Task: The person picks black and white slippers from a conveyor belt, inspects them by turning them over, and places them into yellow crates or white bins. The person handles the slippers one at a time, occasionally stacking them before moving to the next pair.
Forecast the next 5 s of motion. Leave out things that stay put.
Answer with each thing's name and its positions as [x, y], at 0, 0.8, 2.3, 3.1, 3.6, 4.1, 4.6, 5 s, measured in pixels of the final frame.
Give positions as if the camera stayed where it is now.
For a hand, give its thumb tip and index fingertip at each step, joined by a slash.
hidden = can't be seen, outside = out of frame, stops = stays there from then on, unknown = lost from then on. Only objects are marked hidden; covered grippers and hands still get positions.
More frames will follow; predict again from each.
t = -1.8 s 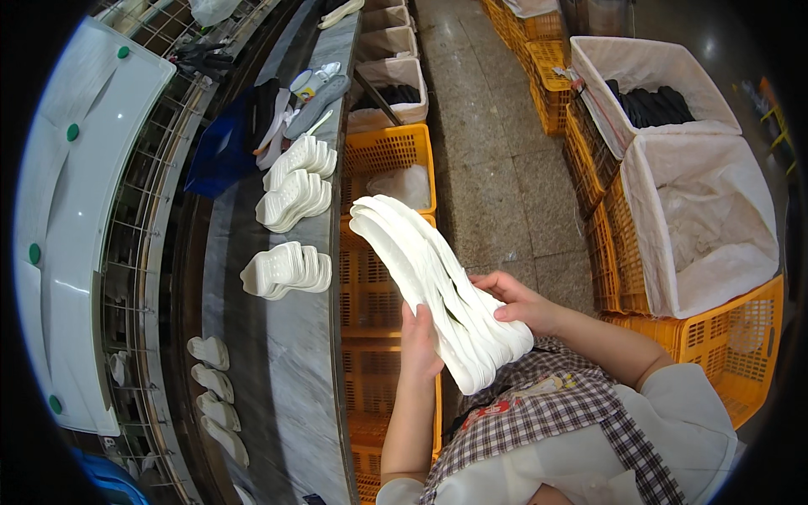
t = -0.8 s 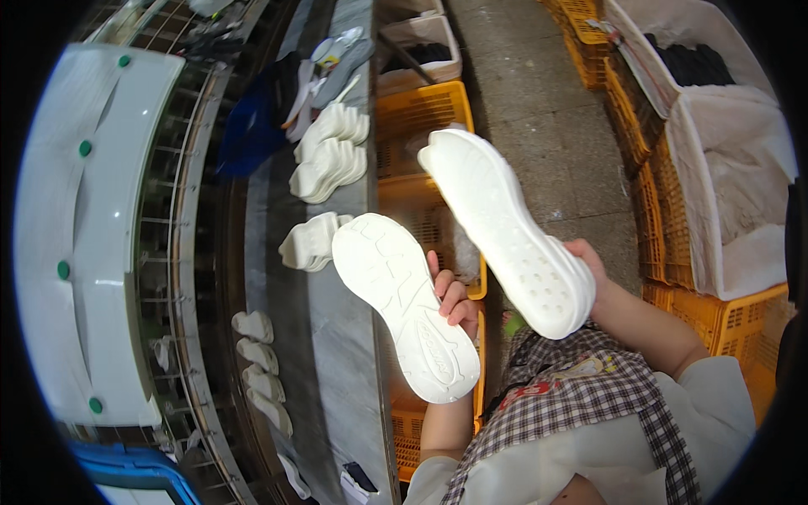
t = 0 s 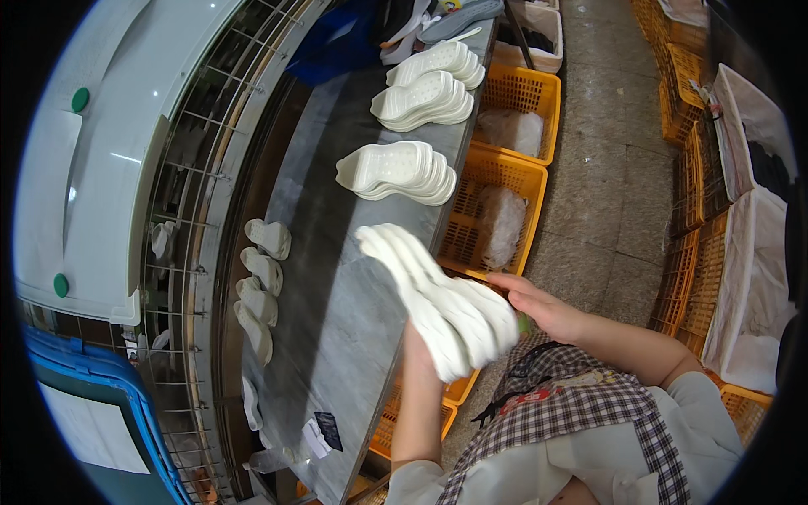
stack of white slipper soles: [436, 303] [379, 218] stops
stack of white slipper soles: [268, 236] [268, 236] [490, 419] [475, 438] [457, 445] [451, 453] [465, 446] [464, 452]
left hand: [419, 291]/[441, 280] [289, 264]/[296, 265] [476, 463]/[471, 413] [470, 406]/[483, 390] [464, 431]/[466, 399] [463, 438]/[466, 404] [467, 428]/[481, 414] [459, 434]/[471, 418]
right hand: [508, 295]/[490, 279] [504, 314]/[503, 312] [504, 450]/[501, 390] [488, 446]/[479, 413] [464, 483]/[479, 428] [468, 485]/[479, 436] [505, 446]/[489, 432] [499, 456]/[485, 438]

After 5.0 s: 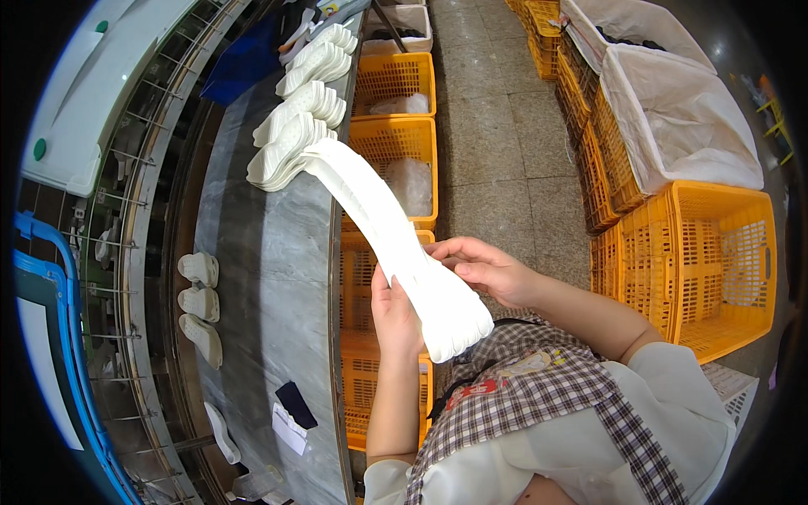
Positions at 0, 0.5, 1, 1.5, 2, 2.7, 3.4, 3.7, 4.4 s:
stack of white slipper soles: [401, 250] [395, 256] [366, 256] [308, 252] [283, 219] stops
stack of white slipper soles: [198, 268] [198, 268] [198, 268] [198, 268] [198, 268] [200, 266] [342, 240] [411, 223] [454, 273]
left hand: [399, 269]/[406, 250] [401, 271]/[400, 253] [325, 300]/[355, 258] [301, 255]/[315, 244] [248, 252]/[254, 255] [211, 283]/[210, 274] [326, 356]/[343, 305] [395, 333]/[400, 291] [360, 289]/[417, 266]
right hand: [454, 268]/[428, 259] [445, 296]/[422, 260] [478, 246]/[433, 235] [428, 279]/[415, 263] [433, 295]/[429, 290] [402, 316]/[406, 310] [382, 218]/[374, 212] [413, 271]/[428, 198] [433, 312]/[415, 241]

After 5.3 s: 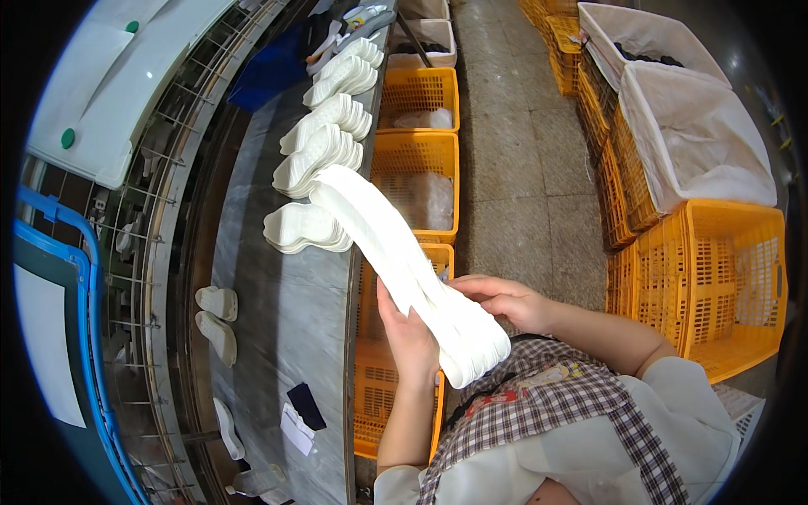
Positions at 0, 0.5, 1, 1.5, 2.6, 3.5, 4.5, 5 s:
stack of white slipper soles: [410, 275] [386, 277] [372, 302] [310, 287] [301, 271] stops
stack of white slipper soles: [217, 302] [217, 302] [217, 302] [217, 302] [217, 302] [224, 301] [405, 402] [403, 443]
stack of white slipper soles: [217, 336] [217, 336] [217, 336] [217, 336] [217, 336] [212, 310] [370, 437] [365, 491]
left hand: [414, 290]/[389, 267] [359, 313]/[381, 275] [392, 303]/[408, 282] [308, 291]/[316, 285] [272, 436]/[256, 441] [223, 318]/[229, 318] [427, 455]/[390, 425] [380, 432]/[359, 403]
right hand: [479, 309]/[446, 287] [511, 255]/[454, 261] [451, 314]/[424, 293] [446, 324]/[436, 315] [410, 352]/[409, 350] [413, 350]/[416, 345] [437, 418]/[414, 373] [434, 449]/[426, 395]

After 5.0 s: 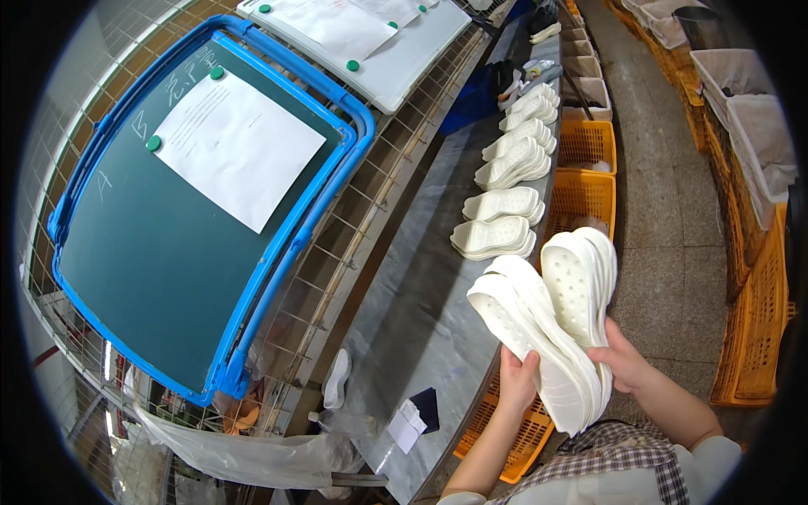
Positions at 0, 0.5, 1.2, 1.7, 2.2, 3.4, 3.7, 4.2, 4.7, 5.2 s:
stack of white slipper soles: [581, 297] [563, 339] [601, 354] [596, 352] [595, 327] [608, 308] [611, 318] [601, 348] [593, 341] [581, 340]
stack of white slipper soles: [537, 343] [525, 352] [552, 360] [554, 360] [547, 340] [553, 353] [550, 364] [562, 366] [556, 355] [548, 360]
left hand: [538, 347]/[524, 327] [522, 351]/[524, 329] [549, 346]/[573, 333] [547, 347]/[561, 330] [548, 348]/[550, 323] [556, 361]/[549, 336] [555, 358]/[551, 334] [559, 356]/[574, 341] [558, 356]/[564, 333] [553, 364]/[555, 336]
right hand: [586, 355]/[585, 315] [563, 370]/[565, 325] [581, 354]/[582, 320] [584, 352]/[582, 334] [580, 383]/[592, 334] [594, 391]/[598, 334] [593, 389]/[599, 328] [613, 347]/[600, 329] [612, 354]/[599, 340] [609, 361]/[596, 353]

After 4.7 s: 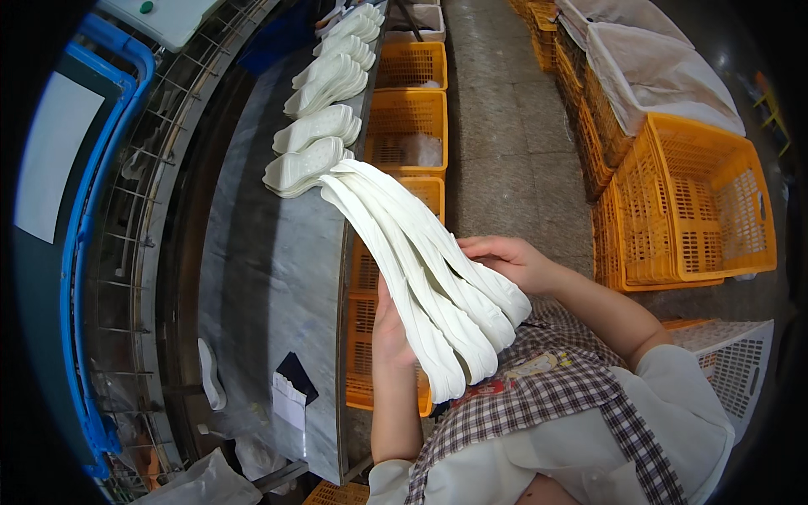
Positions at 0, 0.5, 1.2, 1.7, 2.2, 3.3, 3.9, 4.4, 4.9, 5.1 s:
stack of white slipper soles: [447, 259] [434, 264] [411, 288] [385, 281] [395, 290] [405, 300] [410, 298] [356, 282] [304, 243] [307, 237]
stack of white slipper soles: [407, 284] [398, 292] [379, 312] [360, 332] [351, 321] [338, 311] [329, 330] [338, 323] [296, 291] [286, 294]
left hand: [409, 285]/[409, 255] [407, 294]/[399, 261] [402, 306]/[408, 288] [372, 313]/[385, 290] [342, 316]/[364, 285] [350, 291]/[359, 269] [341, 313]/[363, 286] [326, 324]/[334, 310] [293, 299]/[289, 292] [295, 306]/[290, 300]
right hand: [476, 268]/[455, 255] [475, 276]/[455, 271] [465, 326]/[443, 289] [423, 303]/[404, 275] [423, 287]/[405, 278] [423, 311]/[407, 265] [426, 300]/[407, 267] [369, 294]/[372, 242] [305, 225]/[306, 224] [303, 207]/[306, 199]

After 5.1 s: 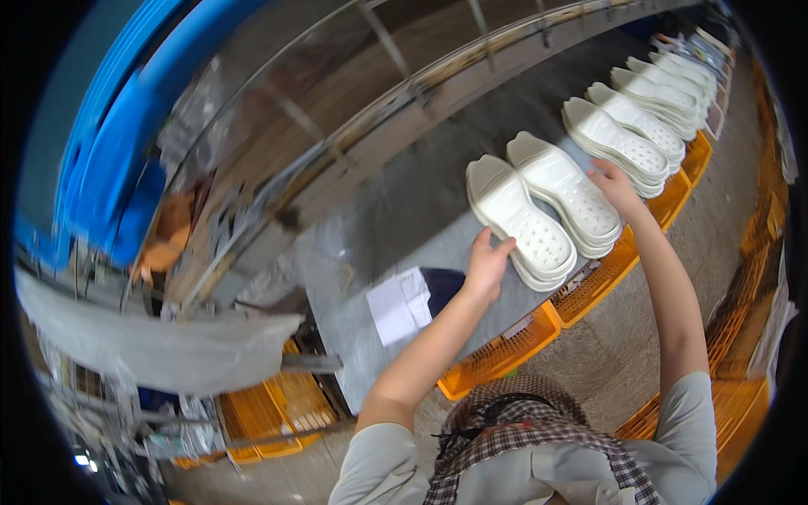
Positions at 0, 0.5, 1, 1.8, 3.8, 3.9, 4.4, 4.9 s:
left hand: [515, 241]/[504, 226] [448, 475]/[442, 461] outside outside [145, 496]/[144, 495] [146, 496]/[146, 496] [178, 498]/[181, 498] [172, 491]/[175, 491]
right hand: [592, 172]/[592, 165] [537, 429]/[542, 417] [384, 474]/[382, 471] [267, 494]/[268, 495] [199, 468]/[201, 466] [192, 470]/[194, 468] [193, 472]/[195, 471] [177, 469]/[179, 468]

